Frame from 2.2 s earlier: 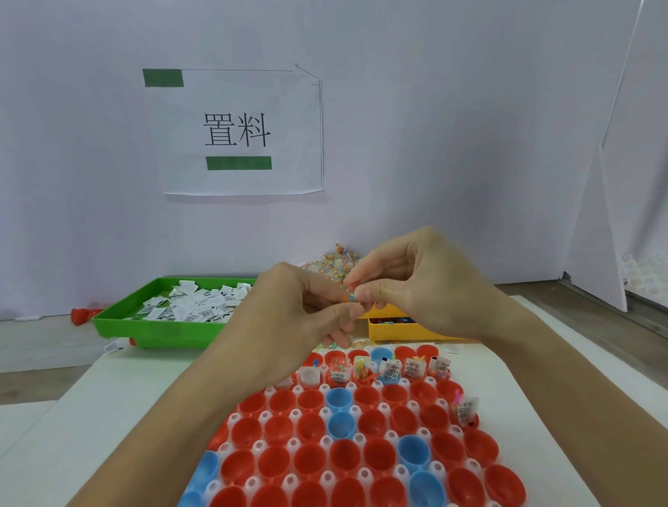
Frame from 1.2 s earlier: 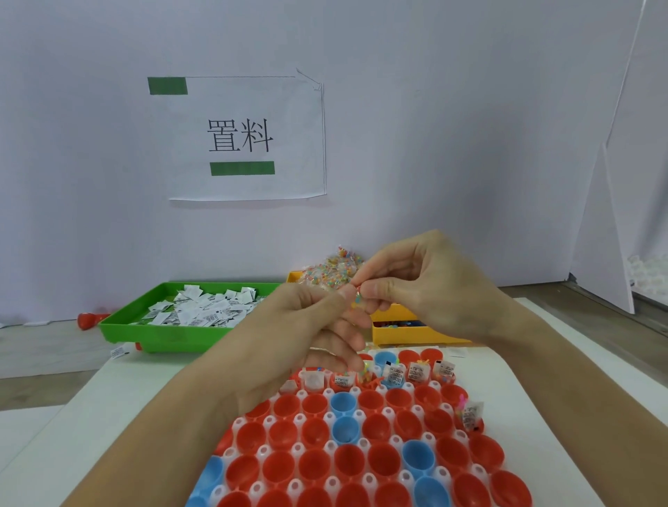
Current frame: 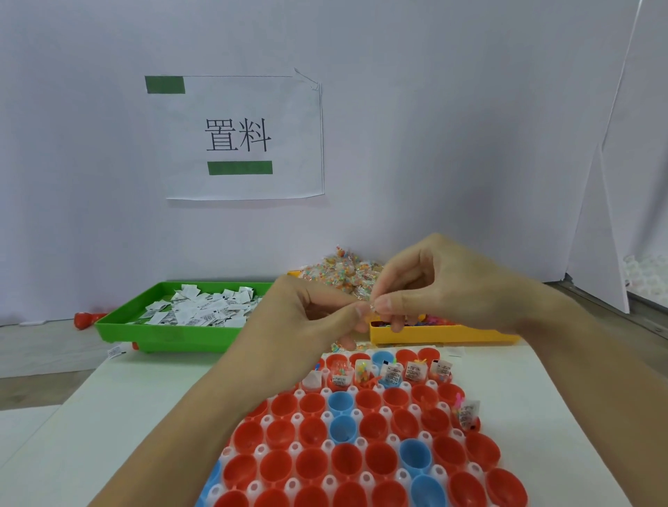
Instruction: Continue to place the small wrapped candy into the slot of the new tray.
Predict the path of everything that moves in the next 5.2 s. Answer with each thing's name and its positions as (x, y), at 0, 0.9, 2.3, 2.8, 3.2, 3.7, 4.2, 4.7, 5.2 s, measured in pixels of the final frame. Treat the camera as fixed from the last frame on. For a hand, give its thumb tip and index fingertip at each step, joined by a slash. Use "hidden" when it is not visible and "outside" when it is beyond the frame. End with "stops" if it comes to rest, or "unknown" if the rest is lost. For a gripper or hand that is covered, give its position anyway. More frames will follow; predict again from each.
small clear-wrapped candy: (369, 312) (435, 419) stops
small white printed packet: hidden hidden hidden hidden (314, 296) (350, 290) (366, 304) (435, 377) (436, 409)
left hand: (366, 304)/(376, 323) (347, 297)/(358, 309) (250, 318)/(223, 319) (230, 288)/(234, 301) (304, 292)/(301, 291) (344, 287)/(345, 294) (356, 308)/(357, 312) (354, 319)/(357, 327) (347, 315)/(352, 321)
right hand: (373, 305)/(373, 311) (424, 414)/(425, 405) (397, 328)/(400, 326) (396, 324)/(396, 328) (364, 312)/(355, 309) (345, 283)/(347, 288) (359, 290)/(361, 295) (416, 373)/(414, 371) (416, 402)/(412, 398)

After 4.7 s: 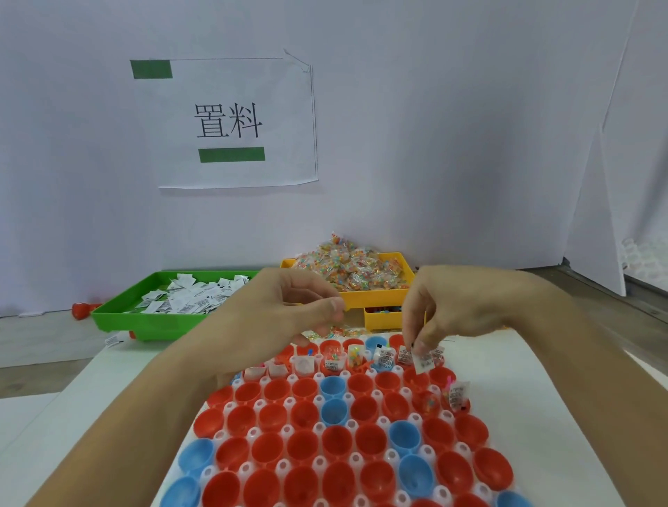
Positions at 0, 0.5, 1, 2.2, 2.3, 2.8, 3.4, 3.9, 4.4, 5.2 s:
small white printed packet: (423, 360) (424, 391) (425, 396) (421, 398) (417, 396) stops
small blue plastic toy: hidden hidden hidden hidden hidden hidden hidden hidden (350, 287) (352, 314)
left hand: (342, 303)/(345, 312) (336, 300)/(342, 305) (333, 297)/(339, 305) (316, 303)/(333, 305) (315, 302)/(332, 306) (295, 288)/(309, 292) (292, 284)/(309, 296) (297, 284)/(314, 294) (351, 304)/(345, 287) (353, 320)/(355, 331)
right hand: (406, 357)/(404, 354) (406, 384)/(402, 381) (410, 386)/(400, 384) (415, 387)/(403, 389) (412, 381)/(400, 383) (451, 292)/(449, 289) (469, 303)/(451, 299) (476, 275)/(464, 268) (350, 271)/(344, 254) (348, 304)/(344, 303)

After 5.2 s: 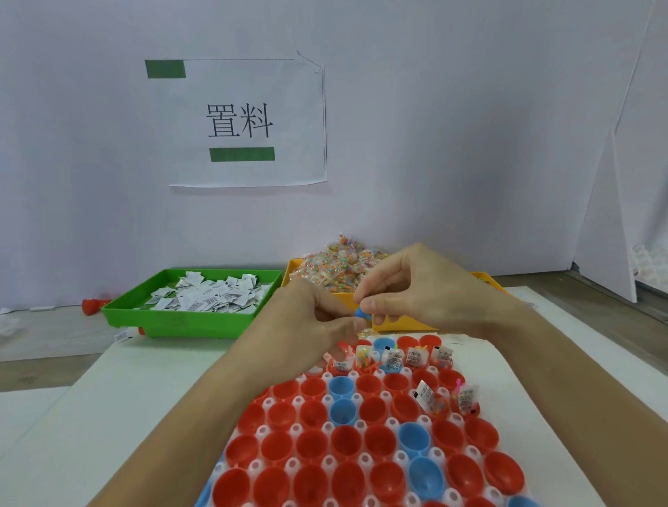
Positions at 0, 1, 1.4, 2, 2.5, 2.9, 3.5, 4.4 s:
small blue plastic toy: (363, 315) (394, 379) (406, 404) stops
left hand: (364, 320)/(365, 332) (364, 396)/(401, 385) (367, 396)/(403, 386) (359, 356)/(379, 357) (223, 317)/(238, 317) (258, 289)/(262, 290) (336, 255)/(334, 256) (359, 284)/(363, 271)

